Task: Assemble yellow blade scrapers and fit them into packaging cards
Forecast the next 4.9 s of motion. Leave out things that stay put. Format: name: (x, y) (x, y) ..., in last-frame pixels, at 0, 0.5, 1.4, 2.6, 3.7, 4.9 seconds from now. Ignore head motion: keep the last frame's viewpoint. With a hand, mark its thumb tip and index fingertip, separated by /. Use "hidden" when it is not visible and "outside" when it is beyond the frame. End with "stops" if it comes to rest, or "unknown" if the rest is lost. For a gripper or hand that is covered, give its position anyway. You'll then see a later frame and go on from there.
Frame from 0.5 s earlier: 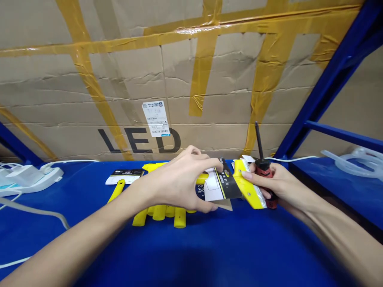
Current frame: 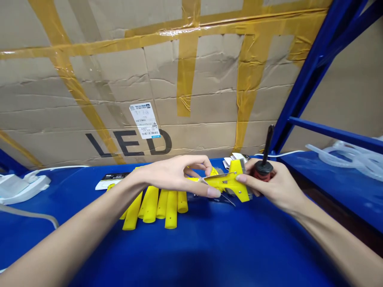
red and black screwdriver: (264, 167) (259, 174) (293, 154) (241, 179) (243, 169) (244, 171)
yellow blade scraper: (215, 183) (213, 185) (251, 145) (187, 197) (166, 193) (172, 201)
black and white packaging card: (214, 185) (206, 192) (200, 160) (238, 161) stops
left hand: (218, 194)/(209, 179) (198, 205)/(205, 183) (202, 183)/(197, 151) (213, 193)/(219, 179) (193, 180)/(189, 162) (199, 185)/(190, 167)
right hand: (232, 178)/(245, 176) (226, 181)/(240, 182) (266, 147)/(278, 157) (221, 183)/(226, 173) (244, 162)/(249, 162) (249, 163)/(249, 159)

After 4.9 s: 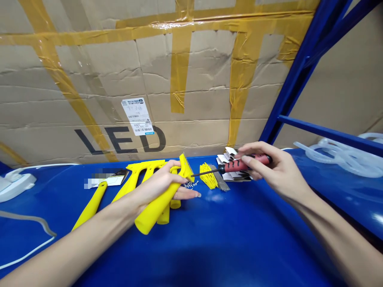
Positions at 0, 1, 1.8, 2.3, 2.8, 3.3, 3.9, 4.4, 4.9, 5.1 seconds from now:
red and black screwdriver: (235, 166) (234, 160) (233, 161) (233, 164) (234, 165) (233, 163) (237, 158) (237, 159) (233, 160) (234, 158)
right hand: (240, 157)/(240, 154) (241, 156)/(245, 142) (244, 155)/(242, 149) (242, 155)/(239, 149) (242, 158)/(240, 152) (240, 157)/(242, 151) (249, 151)/(254, 147) (246, 152)/(251, 150) (247, 150)/(244, 153) (245, 154)/(247, 148)

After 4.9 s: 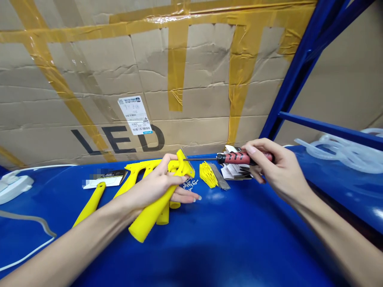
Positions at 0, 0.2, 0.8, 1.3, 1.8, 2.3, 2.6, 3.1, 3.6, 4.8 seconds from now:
left hand: (193, 176)/(183, 159) (194, 179)/(182, 159) (191, 180)/(184, 163) (194, 180)/(185, 165) (194, 182)/(186, 164) (193, 182)/(180, 159) (195, 184)/(181, 161) (195, 182)/(182, 163) (194, 183)/(178, 160) (199, 183)/(186, 163)
right hand: (247, 148)/(245, 150) (245, 152)/(247, 146) (244, 165)/(249, 165) (250, 149)/(246, 151) (251, 147)/(248, 146) (252, 146)/(248, 146) (251, 148)/(249, 148) (253, 146)/(250, 144) (251, 151)/(249, 142) (246, 152)/(257, 134)

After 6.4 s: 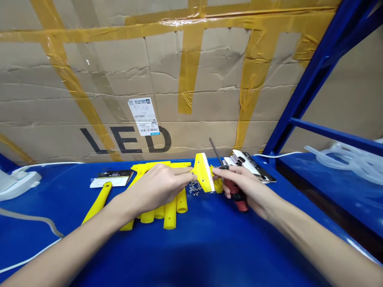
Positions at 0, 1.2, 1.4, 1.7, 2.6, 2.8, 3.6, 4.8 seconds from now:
red and black screwdriver: (229, 177) (199, 167) (205, 169) (235, 161) (228, 169) (224, 172) (226, 166) (157, 175)
yellow blade scraper: (174, 185) (131, 207) (130, 216) stops
yellow blade scraper: (99, 201) (99, 201) (99, 201) (99, 201) (99, 201) (99, 201) (99, 201) (81, 188)
black and white packaging card: (111, 179) (111, 179) (111, 179) (111, 179) (111, 179) (111, 179) (111, 179) (105, 164)
yellow clamp plate: (202, 172) (186, 170) (191, 174) (208, 162) (214, 178) (214, 178) (214, 178) hidden
metal scraper blade: (209, 172) (190, 170) (196, 172) (226, 167) (230, 184) (228, 186) (230, 187) hidden
left hand: (185, 181)/(194, 188) (160, 162)/(160, 167) (190, 166)/(189, 168) (210, 159)/(208, 160) (206, 170)/(204, 175) (202, 174)/(198, 179) (211, 199)/(204, 176) (96, 177)/(104, 170)
right hand: (211, 176)/(219, 178) (179, 173)/(200, 178) (185, 175)/(205, 179) (218, 170)/(238, 172) (230, 180)/(231, 180) (228, 182)/(228, 183) (224, 173)/(227, 175) (143, 178)/(151, 176)

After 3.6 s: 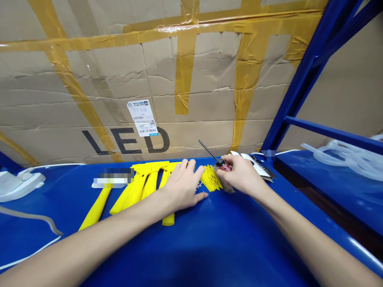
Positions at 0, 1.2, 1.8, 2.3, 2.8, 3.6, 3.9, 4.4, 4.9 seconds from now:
red and black screwdriver: (221, 163) (154, 173) (222, 171) (247, 165) (241, 165) (281, 152) (302, 145) (285, 149) (266, 155)
yellow blade scraper: (97, 206) (81, 187) (174, 170) (200, 170) (202, 169) (233, 148) (258, 133) (245, 141) (228, 156)
black and white packaging card: (112, 179) (107, 164) (208, 167) (221, 165) (215, 173) (184, 148) (234, 145) (242, 163) (237, 170)
left hand: (208, 196)/(201, 174) (97, 176)/(105, 169) (173, 169)/(188, 168) (199, 167)/(208, 167) (212, 199)/(225, 159) (190, 161)/(184, 141) (250, 158)/(228, 144) (238, 175)/(239, 163) (223, 160)/(220, 152)
right hand: (220, 170)/(223, 172) (140, 175)/(149, 173) (198, 176)/(208, 171) (232, 160)/(237, 172) (223, 177)/(233, 175) (257, 154)/(264, 156) (273, 141)/(282, 144) (259, 146)/(266, 149) (245, 159)/(250, 160)

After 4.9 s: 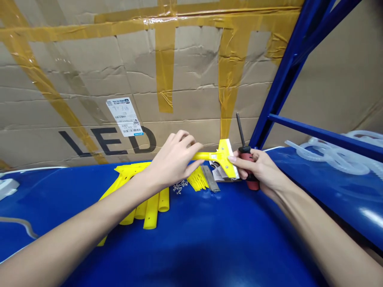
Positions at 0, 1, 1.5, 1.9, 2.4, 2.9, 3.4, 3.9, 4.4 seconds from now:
red and black screwdriver: (246, 155) (222, 162) (224, 161) (224, 162) (224, 161) (221, 164) (220, 162) (217, 164) (218, 165)
yellow blade scraper: (208, 156) (150, 188) (150, 188) (153, 189) (149, 188) (154, 192) (149, 190) (149, 190) (147, 193)
left hand: (204, 161)/(203, 151) (168, 179)/(171, 158) (167, 179)/(172, 158) (169, 179)/(172, 158) (167, 176)/(172, 157) (171, 179)/(170, 160) (170, 178)/(169, 161) (171, 179)/(169, 162) (167, 180)/(167, 161)
right hand: (226, 158)/(232, 159) (227, 157)/(231, 157) (227, 157)/(231, 157) (226, 154)/(231, 157) (228, 160)/(235, 148) (226, 152)/(232, 152) (232, 149)/(229, 150) (225, 156)/(224, 155) (223, 153)/(226, 154)

